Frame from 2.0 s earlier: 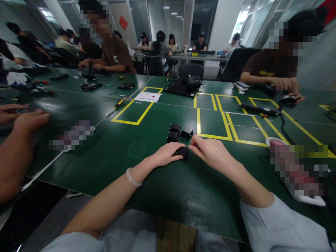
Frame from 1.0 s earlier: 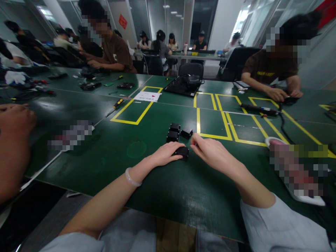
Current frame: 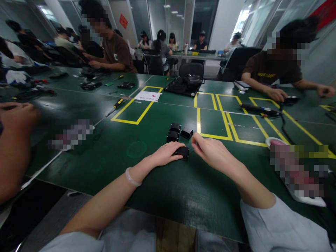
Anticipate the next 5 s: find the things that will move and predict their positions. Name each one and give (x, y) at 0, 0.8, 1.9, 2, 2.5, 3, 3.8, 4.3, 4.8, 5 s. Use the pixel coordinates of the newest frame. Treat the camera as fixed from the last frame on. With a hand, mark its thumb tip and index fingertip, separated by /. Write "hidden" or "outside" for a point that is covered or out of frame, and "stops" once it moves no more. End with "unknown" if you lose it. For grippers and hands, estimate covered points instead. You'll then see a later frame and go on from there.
right hand: (193, 145)/(194, 145) (192, 147)/(193, 145) (195, 147)/(194, 145) (196, 148)/(194, 145) (194, 144)/(195, 144) (192, 143)/(193, 145) (190, 139)/(192, 145) (195, 139)/(195, 141) (193, 142)/(192, 142) (190, 143)/(193, 143)

